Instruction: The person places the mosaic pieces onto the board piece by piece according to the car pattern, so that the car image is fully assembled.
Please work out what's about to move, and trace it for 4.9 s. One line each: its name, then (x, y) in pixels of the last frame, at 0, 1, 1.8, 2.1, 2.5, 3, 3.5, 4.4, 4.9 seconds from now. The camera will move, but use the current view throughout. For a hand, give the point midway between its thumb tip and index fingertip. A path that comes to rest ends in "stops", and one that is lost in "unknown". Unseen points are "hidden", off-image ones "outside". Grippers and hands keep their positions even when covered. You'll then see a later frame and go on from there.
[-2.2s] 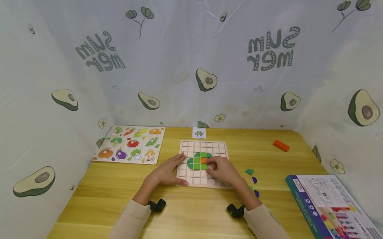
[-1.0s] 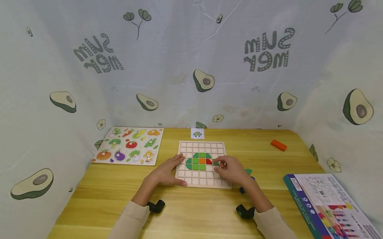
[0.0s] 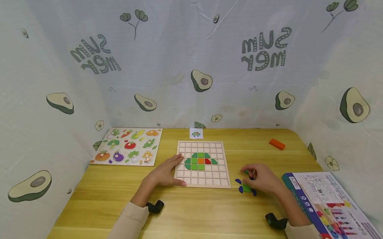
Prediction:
light green square tile: (246, 188) (239, 172) (234, 166) (224, 164) (215, 165) (208, 167) stops
right hand: (249, 178) (247, 174) (242, 168) (233, 167) (223, 167) (216, 169) (215, 169) (245, 166) (256, 170)

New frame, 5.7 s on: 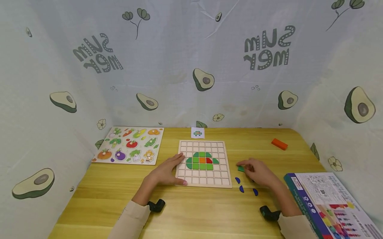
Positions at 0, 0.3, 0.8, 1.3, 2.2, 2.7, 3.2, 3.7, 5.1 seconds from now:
dark green quarter-circle tile: (241, 169) (241, 169) (241, 169) (233, 165) (219, 166) (217, 167) stops
blue semicircle tile: (238, 180) (238, 180) (238, 180) (238, 180) (238, 180) (238, 180) (238, 180) (238, 180) (237, 172)
right hand: (248, 169) (248, 170) (247, 170) (240, 166) (225, 168) (224, 168) (224, 168) (233, 169) (244, 174)

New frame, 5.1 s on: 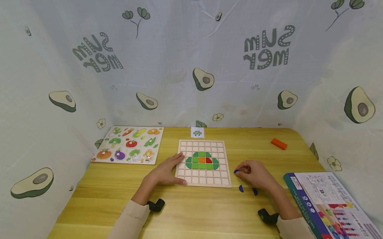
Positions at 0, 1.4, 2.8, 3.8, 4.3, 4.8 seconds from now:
blue semicircle tile: (236, 171) (200, 169) (195, 171) stops
blue semicircle tile: (241, 189) (241, 189) (241, 189) (241, 189) (241, 187) (240, 178)
right hand: (244, 174) (206, 172) (206, 172) (242, 176) (248, 189) (246, 182)

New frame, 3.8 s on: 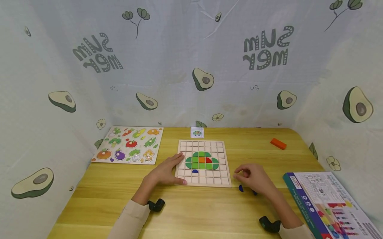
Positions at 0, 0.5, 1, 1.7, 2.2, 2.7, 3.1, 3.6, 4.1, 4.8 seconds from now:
blue semicircle tile: (241, 189) (241, 187) (240, 178) (230, 171) (217, 166) (205, 168) (197, 171) (195, 172) stops
right hand: (242, 176) (248, 189) (245, 181) (237, 174) (224, 170) (211, 172) (203, 175) (200, 175) (201, 175) (233, 172)

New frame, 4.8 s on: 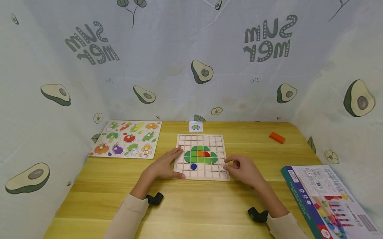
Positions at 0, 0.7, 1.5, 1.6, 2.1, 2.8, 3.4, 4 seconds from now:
blue semicircle tile: (251, 172) (250, 171) (247, 167) (246, 166) (237, 160) (218, 160) (209, 164) (207, 166)
right hand: (232, 167) (254, 170) (255, 170) (254, 169) (245, 163) (227, 163) (216, 167) (215, 168)

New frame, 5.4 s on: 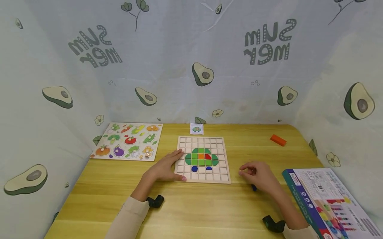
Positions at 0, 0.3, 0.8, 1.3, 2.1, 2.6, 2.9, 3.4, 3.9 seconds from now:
blue semicircle tile: (254, 188) (254, 188) (254, 186) (244, 173) (241, 173) (238, 172) (233, 167) (220, 167) (211, 170)
right hand: (247, 173) (254, 176) (260, 182) (250, 170) (250, 175) (246, 174) (242, 170) (228, 170) (219, 173)

